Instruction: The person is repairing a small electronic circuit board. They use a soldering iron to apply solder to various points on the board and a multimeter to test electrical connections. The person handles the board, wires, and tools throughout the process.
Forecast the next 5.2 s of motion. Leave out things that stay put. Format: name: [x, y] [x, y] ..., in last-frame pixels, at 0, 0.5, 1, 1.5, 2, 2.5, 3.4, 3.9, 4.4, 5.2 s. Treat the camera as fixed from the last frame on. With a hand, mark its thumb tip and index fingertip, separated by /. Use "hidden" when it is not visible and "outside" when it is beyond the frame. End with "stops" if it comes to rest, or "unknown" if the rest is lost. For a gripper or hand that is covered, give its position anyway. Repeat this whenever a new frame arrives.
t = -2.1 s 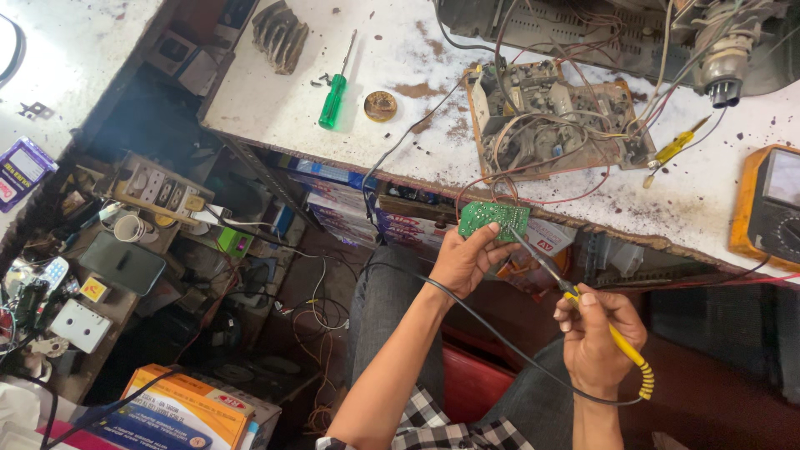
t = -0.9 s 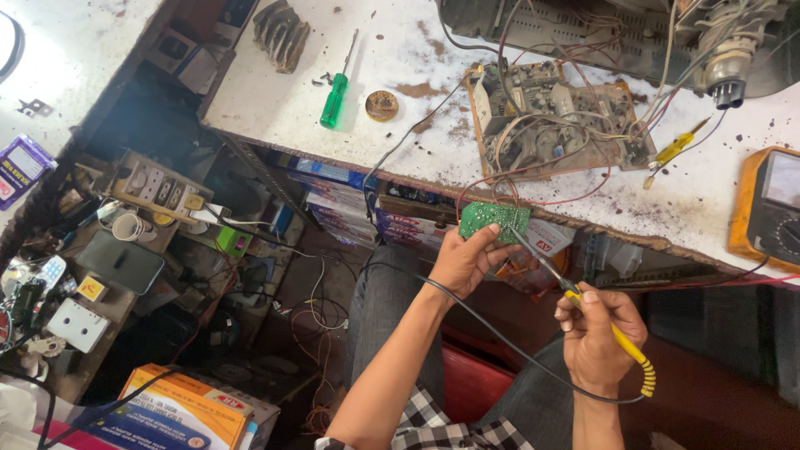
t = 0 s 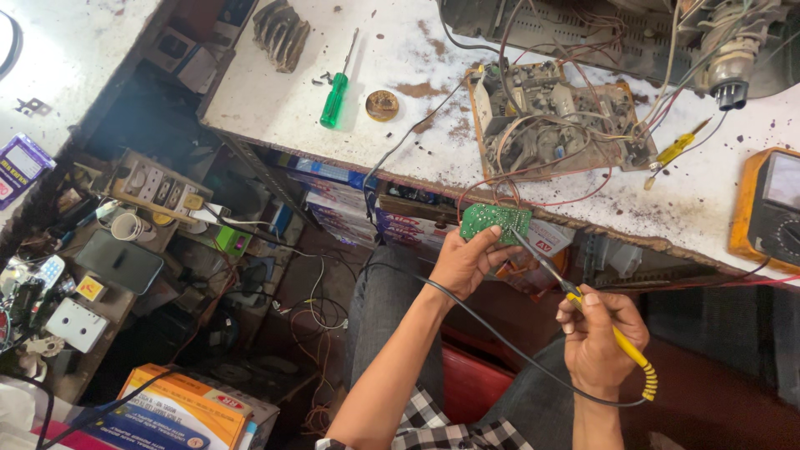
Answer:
yellow-handled soldering iron: [590, 311] [592, 312] [590, 312] [595, 313] [593, 319] [590, 318] [508, 219] [501, 196] stops
small green and brown circuit board: [495, 224] [494, 223] [495, 225] [495, 224] [494, 224] [495, 225] [483, 239] stops
left hand: [494, 228]/[505, 222] [494, 229]/[504, 221] [494, 229]/[505, 222] [494, 229]/[505, 222] [494, 229]/[505, 222] [493, 229]/[505, 222] [503, 244]/[506, 239] [500, 245]/[501, 246] [503, 246]/[505, 245] [501, 249]/[505, 240]
right hand: [591, 296]/[588, 293] [594, 297]/[590, 296] [593, 295]/[589, 295] [598, 297]/[592, 296] [597, 303]/[590, 302] [594, 300]/[587, 299] [497, 198]/[499, 205] [490, 176]/[492, 186] [491, 176]/[494, 186] [495, 173]/[498, 184]

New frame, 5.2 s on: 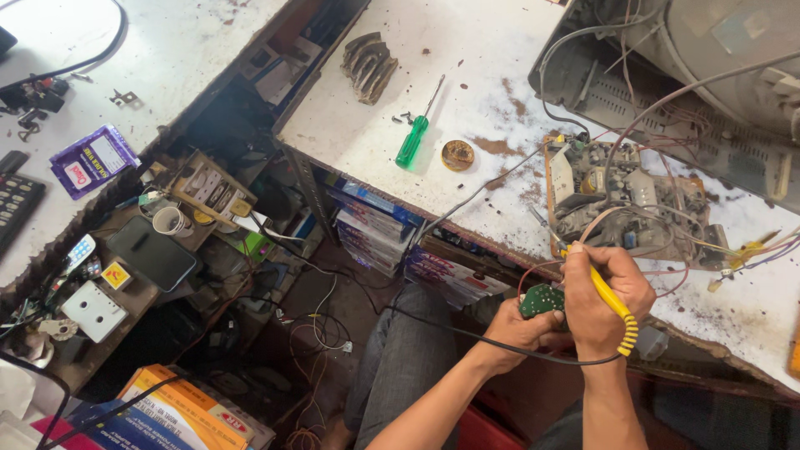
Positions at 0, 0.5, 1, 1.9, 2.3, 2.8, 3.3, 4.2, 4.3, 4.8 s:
yellow-handled soldering iron: [584, 267] [573, 288] [583, 311] [557, 289] [563, 292] [595, 320] [668, 401] [631, 386] stops
small green and brown circuit board: [541, 300] [536, 303] [539, 301] [533, 304] [534, 303] [544, 299] [540, 273] stops
left hand: [558, 316]/[564, 307] [558, 315]/[561, 311] [559, 316]/[562, 310] [556, 312]/[558, 315] [558, 314]/[562, 306] [560, 309]/[565, 309] [540, 279]/[551, 272] stops
right hand: [578, 244]/[577, 255] [569, 268]/[567, 276] [583, 289]/[579, 294] [548, 272]/[548, 275] [557, 275]/[555, 279] [599, 300]/[592, 301] [698, 400]/[689, 404] [638, 370]/[634, 369] stops

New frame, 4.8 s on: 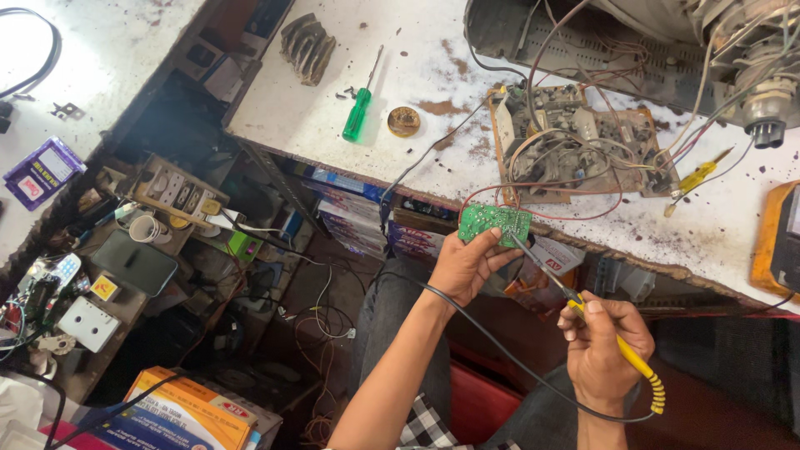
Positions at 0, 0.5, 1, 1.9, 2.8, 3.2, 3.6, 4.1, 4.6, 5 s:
yellow-handled soldering iron: [591, 320] [600, 324] [576, 303] [297, 93] [306, 120] stops
small green and brown circuit board: [495, 225] [494, 226] [498, 232] [511, 237] [497, 262] [504, 262] stops
left hand: [494, 231]/[508, 222] [494, 231]/[506, 223] [495, 244]/[502, 235] [486, 219]/[502, 216] [499, 264]/[511, 250] [501, 269]/[511, 251] stops
right hand: [594, 304]/[591, 302] [606, 308]/[602, 308] [585, 296]/[574, 277] [309, 129]/[289, 89] [425, 147]/[425, 142] [434, 113]/[435, 110] [425, 113]/[426, 104] [418, 109]/[415, 104] [415, 111]/[411, 105] [415, 112]/[410, 107]

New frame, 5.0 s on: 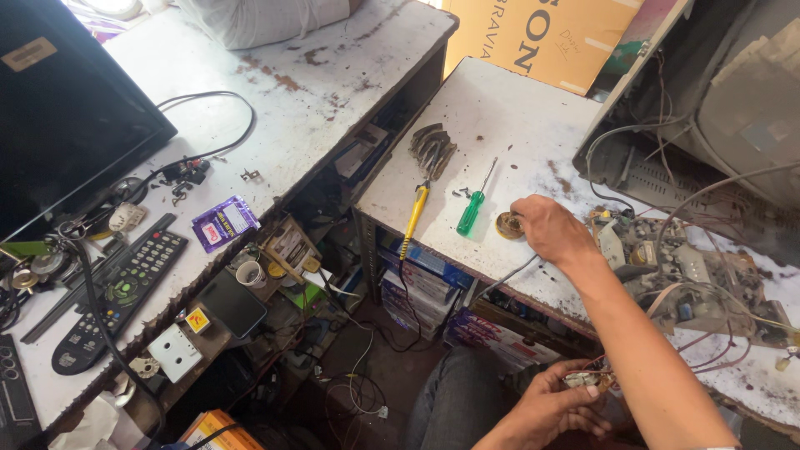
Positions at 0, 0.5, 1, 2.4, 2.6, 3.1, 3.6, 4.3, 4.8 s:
small green and brown circuit board: [588, 379] [587, 378] [587, 383] [583, 354] [580, 360] [585, 363] [585, 363] [588, 363] [592, 368]
left hand: [591, 391]/[593, 366] [594, 392]/[597, 367] [643, 378]/[642, 334] [569, 386]/[570, 339] [567, 350]/[568, 340] [582, 347]/[584, 340] [580, 348]/[583, 338] [584, 355]/[587, 339] [585, 367]/[588, 340]
right hand: [520, 216]/[514, 210] [524, 216]/[518, 211] [553, 234]/[554, 230] [625, 375]/[628, 363] [622, 379]/[623, 367] [628, 394]/[629, 385] [638, 396]/[637, 387] [638, 392]/[638, 386] [620, 380]/[620, 370]

